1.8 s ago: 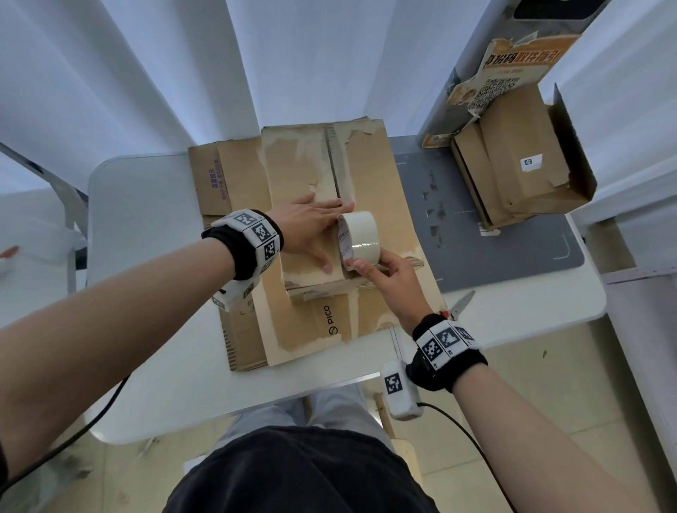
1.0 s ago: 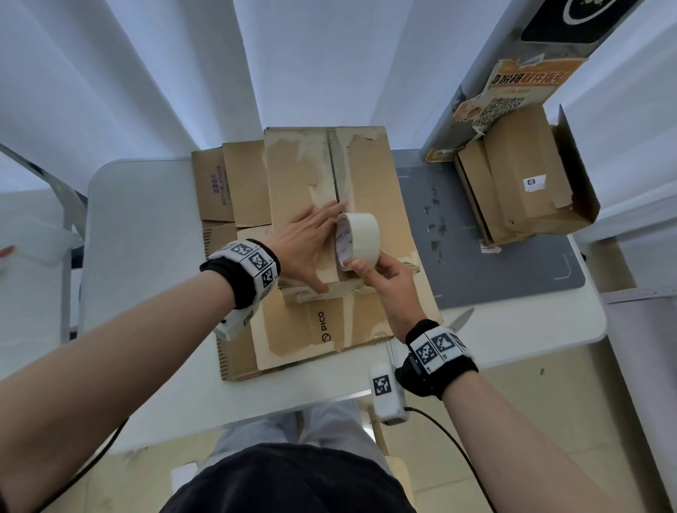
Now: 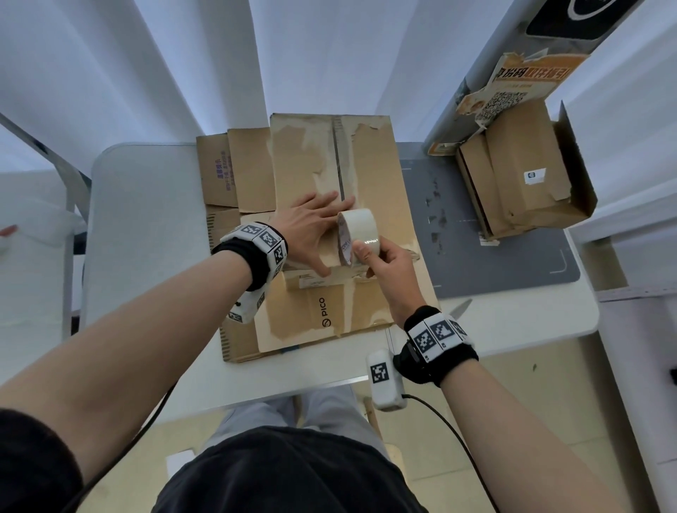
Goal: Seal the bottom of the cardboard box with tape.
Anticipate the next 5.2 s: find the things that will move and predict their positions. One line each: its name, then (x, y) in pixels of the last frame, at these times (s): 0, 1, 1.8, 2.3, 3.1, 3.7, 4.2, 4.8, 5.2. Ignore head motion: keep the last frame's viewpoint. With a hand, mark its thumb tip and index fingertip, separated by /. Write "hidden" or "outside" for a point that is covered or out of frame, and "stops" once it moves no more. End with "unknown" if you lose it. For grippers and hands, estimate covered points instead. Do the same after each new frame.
roll of clear packing tape: (359, 236) (361, 244) (362, 241) (362, 243) (362, 248) (364, 251) (363, 254) (370, 247) (365, 250)
left hand: (330, 275)/(353, 208) (336, 274)/(354, 218) (335, 272)/(352, 222) (335, 273)/(355, 220) (333, 274)/(356, 223) (338, 273)/(356, 231) (337, 272)/(358, 229) (339, 269)/(357, 243) (340, 271)/(356, 244)
right hand: (358, 242)/(353, 245) (365, 238)/(355, 260) (371, 244)/(363, 250) (371, 243)/(361, 249) (371, 244)/(362, 249) (367, 265)/(360, 263) (367, 242)/(359, 249) (383, 231)/(358, 253) (372, 231)/(354, 242)

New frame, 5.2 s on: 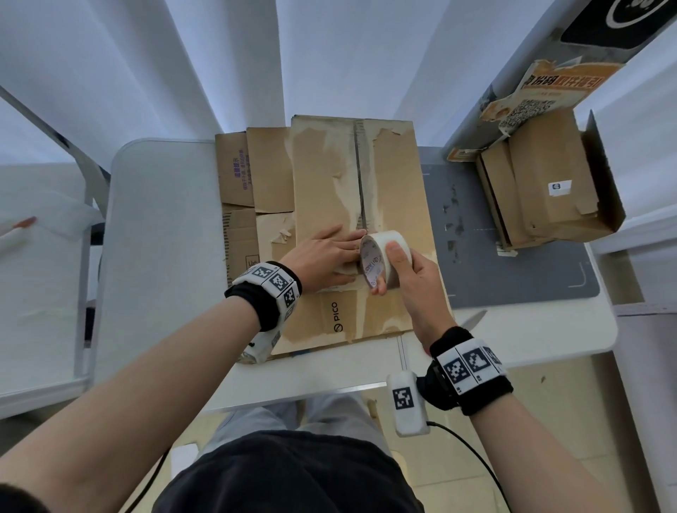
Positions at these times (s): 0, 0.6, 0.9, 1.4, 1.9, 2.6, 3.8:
roll of clear packing tape: (385, 259) (390, 286) (388, 289) (388, 292) (387, 300) (370, 312) (376, 314)
left hand: (356, 278)/(374, 251) (353, 277)/(379, 245) (356, 276)/(382, 248) (358, 277)/(384, 250) (360, 277)/(385, 253) (380, 304)/(355, 323) (388, 313)/(384, 316)
right hand: (393, 240)/(374, 250) (396, 257)/(384, 281) (395, 260)/(380, 283) (393, 263)/(380, 285) (397, 271)/(380, 297) (371, 314)/(363, 318) (436, 335)/(446, 345)

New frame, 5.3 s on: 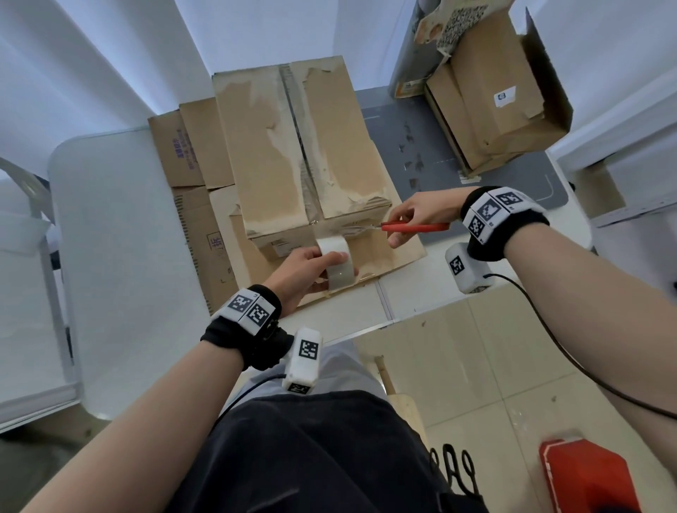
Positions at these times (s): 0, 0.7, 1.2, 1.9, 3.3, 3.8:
roll of clear packing tape: (336, 261) (336, 263) (340, 288) (350, 281) (394, 253) (397, 253)
red-handled scissors: (379, 226) (366, 226) (384, 251) (439, 253) (457, 235) (457, 235)
left hand: (345, 254)/(345, 255) (345, 253)/(346, 256) (350, 278)/(348, 285) (360, 275)/(356, 282) (390, 250)/(385, 226) (392, 246)/(387, 232)
right hand: (382, 244)/(385, 240) (372, 237)/(374, 239) (389, 272)/(401, 264) (424, 280)/(434, 272) (394, 260)/(397, 262) (396, 259)/(396, 265)

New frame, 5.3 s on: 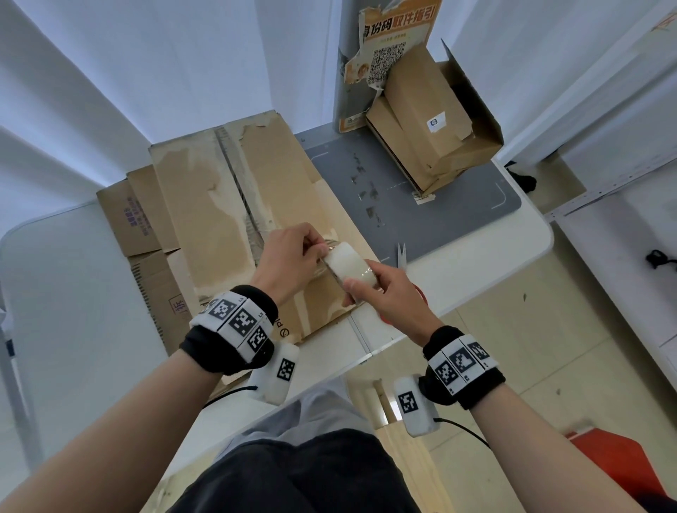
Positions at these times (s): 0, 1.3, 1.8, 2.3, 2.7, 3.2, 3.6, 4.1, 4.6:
roll of clear packing tape: (350, 269) (355, 251) (348, 249) (357, 252) (402, 243) (434, 224) (426, 220) (412, 230) (412, 230)
left hand: (321, 243)/(323, 247) (332, 221)/(333, 225) (331, 228)/(325, 231) (339, 239)/(320, 232) (363, 218)/(339, 226) (343, 174)/(333, 196) (308, 156)/(312, 178) (242, 242)/(236, 246) (256, 276)/(254, 287)
right hand: (350, 280)/(346, 279) (344, 265)/(346, 266) (333, 271)/(342, 274) (339, 274)/(356, 286) (391, 257)/(388, 260) (428, 233)/(425, 233) (420, 225)/(416, 226) (294, 227)/(293, 230) (296, 271)/(297, 271)

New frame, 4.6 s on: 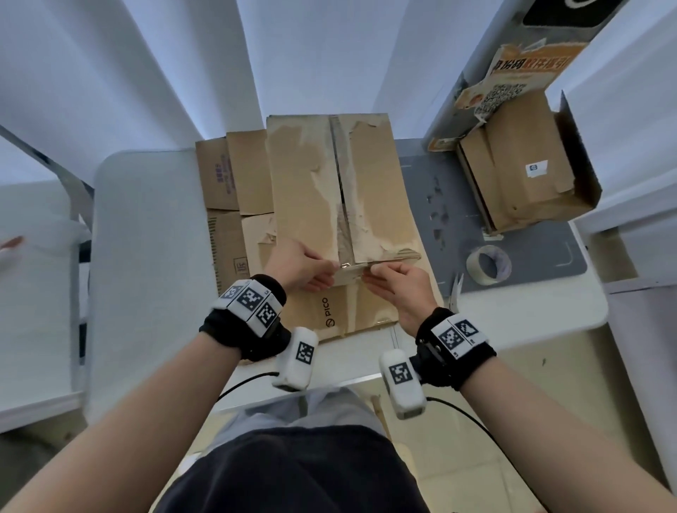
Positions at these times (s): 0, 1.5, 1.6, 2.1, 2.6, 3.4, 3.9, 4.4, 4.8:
left hand: (340, 263)/(333, 272) (345, 253)/(347, 245) (346, 257)/(347, 250) (348, 268)/(355, 264) (354, 271)/(357, 263) (357, 277)/(357, 268) (363, 270)/(359, 252) (364, 276)/(360, 256) (359, 275)/(361, 264)
right hand: (374, 270)/(373, 269) (357, 264)/(355, 269) (357, 263)/(356, 268) (360, 266)/(355, 269) (365, 257)/(360, 272) (358, 263)/(358, 269) (368, 260)/(365, 269) stops

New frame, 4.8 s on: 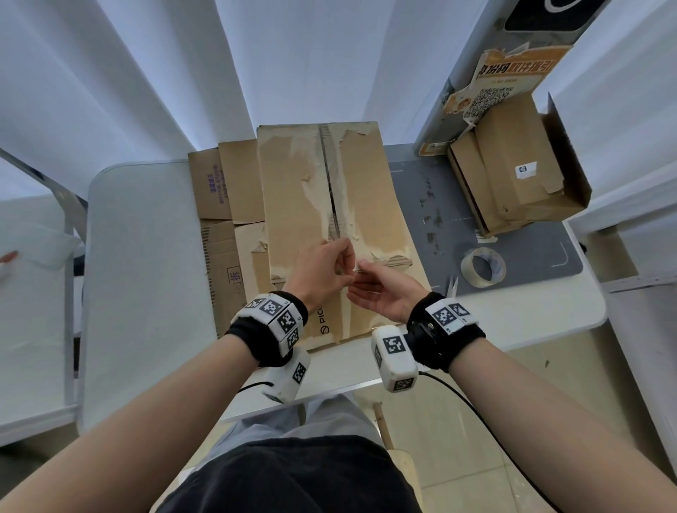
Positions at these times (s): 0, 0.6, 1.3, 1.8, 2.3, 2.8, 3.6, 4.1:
left hand: (349, 281)/(351, 270) (349, 286)/(346, 279) (351, 259)/(333, 282) (343, 274)/(334, 284) (339, 283)/(331, 289) (351, 281)/(323, 270) (355, 281)/(329, 264) (349, 275)/(323, 255)
right hand: (357, 262)/(356, 275) (353, 271)/(348, 277) (349, 280)/(351, 281) (347, 283)/(348, 282) (348, 290)/(349, 287) (347, 287)/(350, 286) (350, 283)/(349, 298) (329, 255)/(355, 239)

